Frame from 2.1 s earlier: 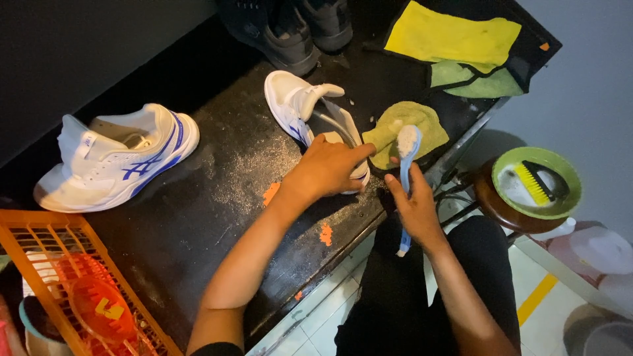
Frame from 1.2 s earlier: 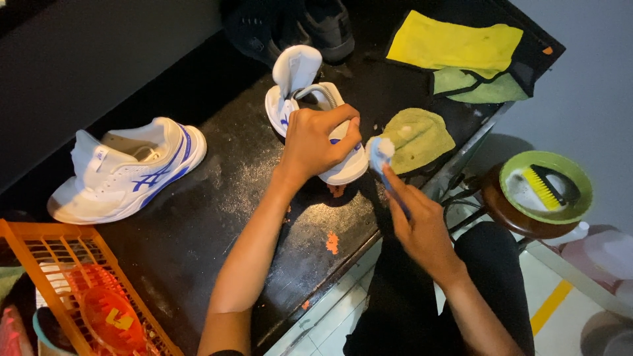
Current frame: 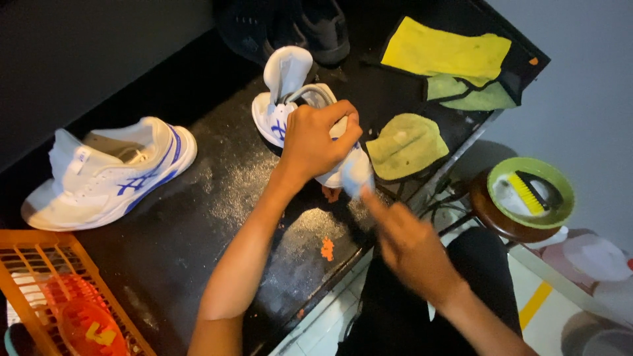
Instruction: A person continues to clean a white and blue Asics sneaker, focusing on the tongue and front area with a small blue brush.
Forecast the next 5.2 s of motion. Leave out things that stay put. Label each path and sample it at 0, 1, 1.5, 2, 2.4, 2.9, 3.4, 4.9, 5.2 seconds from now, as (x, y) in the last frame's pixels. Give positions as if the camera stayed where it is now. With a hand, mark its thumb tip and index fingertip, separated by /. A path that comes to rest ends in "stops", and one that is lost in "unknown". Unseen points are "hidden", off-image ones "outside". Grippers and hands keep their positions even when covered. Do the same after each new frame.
white and blue Asics sneaker: (307, 114) (306, 117) (309, 120) (310, 126) (312, 126) (307, 127) (315, 124) (349, 132) (350, 131)
small blue brush: (370, 196) (394, 175) (354, 204) (365, 206) (365, 205) (375, 190) (388, 182) (382, 194) (384, 188)
left hand: (352, 121)/(353, 125) (357, 110)/(355, 121) (352, 108)/(351, 121) (339, 109)/(345, 123) (330, 101)/(339, 113) (335, 96)/(343, 110) (336, 101)/(345, 116) (351, 110)/(357, 127) (351, 108)/(358, 124)
right hand: (383, 232)/(366, 191) (399, 205)/(389, 168) (366, 232)/(353, 199) (370, 233)/(362, 202) (369, 232)/(363, 200) (375, 211)/(372, 174) (388, 197)/(380, 159) (381, 209)/(376, 176) (384, 199)/(379, 167)

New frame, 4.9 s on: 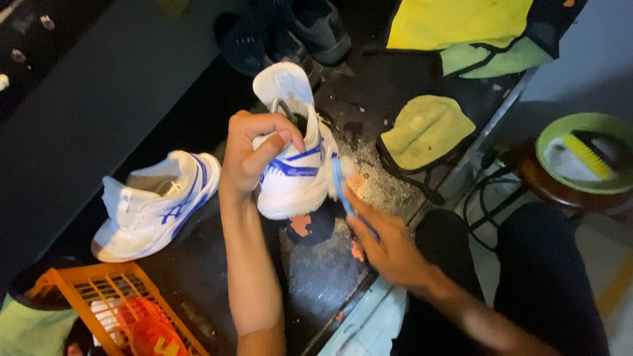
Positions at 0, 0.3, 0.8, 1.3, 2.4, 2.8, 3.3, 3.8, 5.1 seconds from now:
white and blue Asics sneaker: (295, 158) (294, 158) (296, 160) (293, 156) (292, 154) (284, 153) (277, 161) (273, 164) (277, 155)
small blue brush: (352, 208) (352, 202) (344, 225) (346, 218) (346, 202) (344, 203) (344, 214) (346, 208) (354, 217)
left hand: (291, 138)/(303, 152) (290, 136)/(303, 149) (293, 137)/(306, 154) (289, 134)/(301, 148) (287, 136)/(299, 149) (277, 134)/(290, 148) (272, 136)/(289, 150) (275, 140)/(290, 155) (292, 133)/(307, 143)
right hand: (353, 223)/(343, 191) (354, 213)/(345, 181) (346, 247)/(341, 212) (351, 235)/(343, 202) (358, 195)/(349, 168) (349, 217)/(336, 188) (350, 231)/(342, 192) (349, 221)/(342, 187) (369, 252)/(349, 212)

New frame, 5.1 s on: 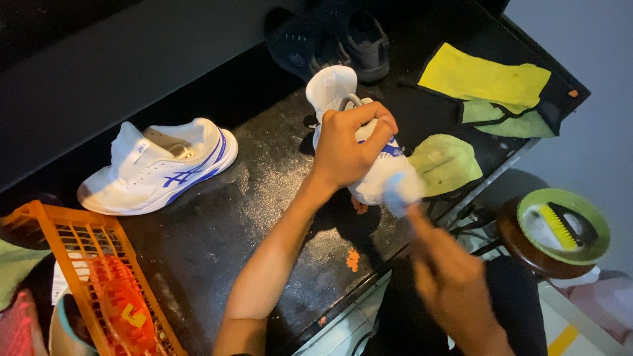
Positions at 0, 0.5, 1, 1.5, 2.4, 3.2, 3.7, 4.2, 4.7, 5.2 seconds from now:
white and blue Asics sneaker: (361, 138) (341, 138) (332, 147) (345, 146) (333, 149) (323, 159) (331, 154) (359, 156) (363, 156) (371, 153)
small blue brush: (410, 216) (419, 206) (438, 187) (425, 214) (422, 202) (431, 200) (425, 216) (444, 204) (440, 220) (442, 197)
left hand: (386, 121)/(393, 135) (380, 118)/(379, 124) (377, 120)/(377, 125) (382, 115)/(381, 121) (387, 128)/(379, 131) (394, 142)/(383, 143) (392, 138)/(386, 142) (405, 141)/(403, 144) (407, 142)/(406, 145) (386, 119)/(396, 132)
right hand: (415, 252)/(411, 209) (421, 246)/(419, 199) (432, 214)/(437, 175) (431, 245)/(417, 202) (436, 236)/(419, 192) (446, 234)/(433, 196) (434, 256)/(423, 209) (459, 245)/(444, 197) (445, 251)/(434, 212) (438, 226)/(443, 188)

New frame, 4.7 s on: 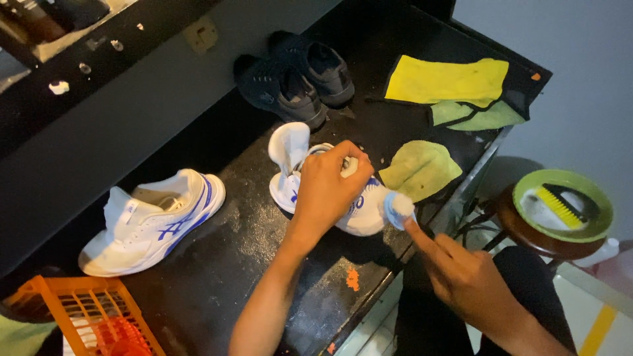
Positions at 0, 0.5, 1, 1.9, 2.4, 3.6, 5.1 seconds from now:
white and blue Asics sneaker: (326, 184) (331, 180) (323, 182) (318, 184) (307, 181) (305, 190) (289, 175)
small blue brush: (415, 229) (412, 206) (390, 232) (358, 271) (453, 159) (421, 203) (431, 146)
small yellow-green cloth: (421, 169) (421, 169) (421, 169) (421, 169) (416, 170) (396, 208) (406, 157)
left hand: (363, 163)/(364, 166) (338, 147)/(349, 157) (322, 149)/(339, 165) (327, 150)/(333, 176) (311, 145)/(316, 170) (316, 143)/(330, 178) (289, 127)/(294, 149)
right hand: (428, 259)/(406, 223) (416, 235)/(410, 198) (395, 254)/(387, 214) (362, 290)/(354, 265) (417, 177)/(453, 145) (385, 234)/(388, 202) (395, 175)/(404, 150)

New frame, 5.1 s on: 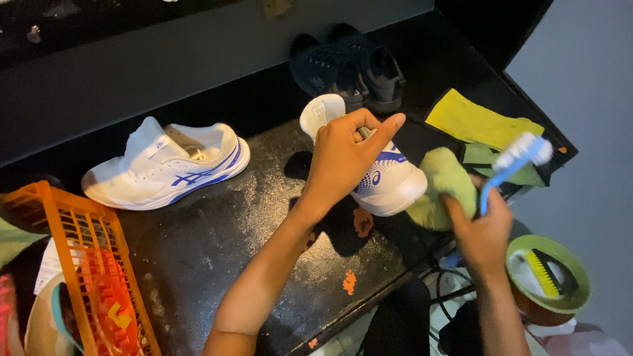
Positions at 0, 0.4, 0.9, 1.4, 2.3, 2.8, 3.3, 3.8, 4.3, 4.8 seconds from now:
white and blue Asics sneaker: (374, 166) (371, 163) (370, 159) (388, 160) (373, 164) (376, 164) (386, 167) (395, 167) (372, 164) (368, 161)
small blue brush: (493, 184) (448, 188) (452, 222) (452, 211) (433, 229) (430, 227) (441, 223) (442, 218) (445, 200) (447, 193)
small yellow-green cloth: (443, 186) (426, 182) (441, 183) stops
left hand: (398, 120)/(386, 142) (410, 122)/(385, 137) (451, 162)/(419, 156) (432, 194)/(451, 155) (432, 192)/(445, 163) (436, 190)/(448, 163) (447, 190)/(451, 164) (453, 189)/(458, 167) (440, 187)/(442, 162) (426, 188)/(441, 161)
right hand: (445, 199)/(462, 179) (423, 191)/(445, 180) (421, 224)/(438, 203) (431, 207)/(450, 189) (433, 233)/(439, 212) (429, 231)/(439, 211) (436, 229)/(451, 207) (436, 222)/(452, 201) (441, 204)/(451, 181) (447, 198)/(446, 174)

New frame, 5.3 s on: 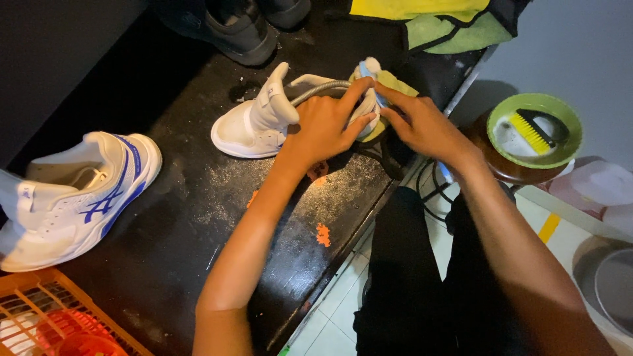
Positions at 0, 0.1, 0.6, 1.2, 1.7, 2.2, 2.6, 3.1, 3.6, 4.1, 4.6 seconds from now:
white and blue Asics sneaker: (282, 117) (281, 117) (296, 114) (296, 114) (296, 116) (297, 118) (296, 118) (295, 118) (295, 117) (290, 118) (296, 120)
small blue brush: (386, 103) (397, 120) (398, 97) (393, 151) (381, 159) (375, 164) (380, 148) (372, 164) (383, 140) (387, 132) (390, 126)
left hand: (368, 120)/(371, 80) (368, 119)/(372, 79) (374, 117)/(380, 79) (375, 117)/(378, 79) (376, 118)/(379, 78) (379, 116)/(378, 78) (377, 116)/(376, 78) (378, 116)/(378, 77) (378, 111)/(376, 74) (373, 117)/(374, 75) (379, 115)/(377, 76)
right hand: (384, 110)/(369, 82) (397, 124)/(381, 96) (401, 103)/(381, 87) (393, 162)/(393, 128) (378, 164)/(388, 134) (371, 171)/(382, 139) (377, 153)/(388, 124) (371, 168)/(380, 138) (381, 141)/(394, 115) (382, 136)/(395, 108) (387, 127)/(399, 99)

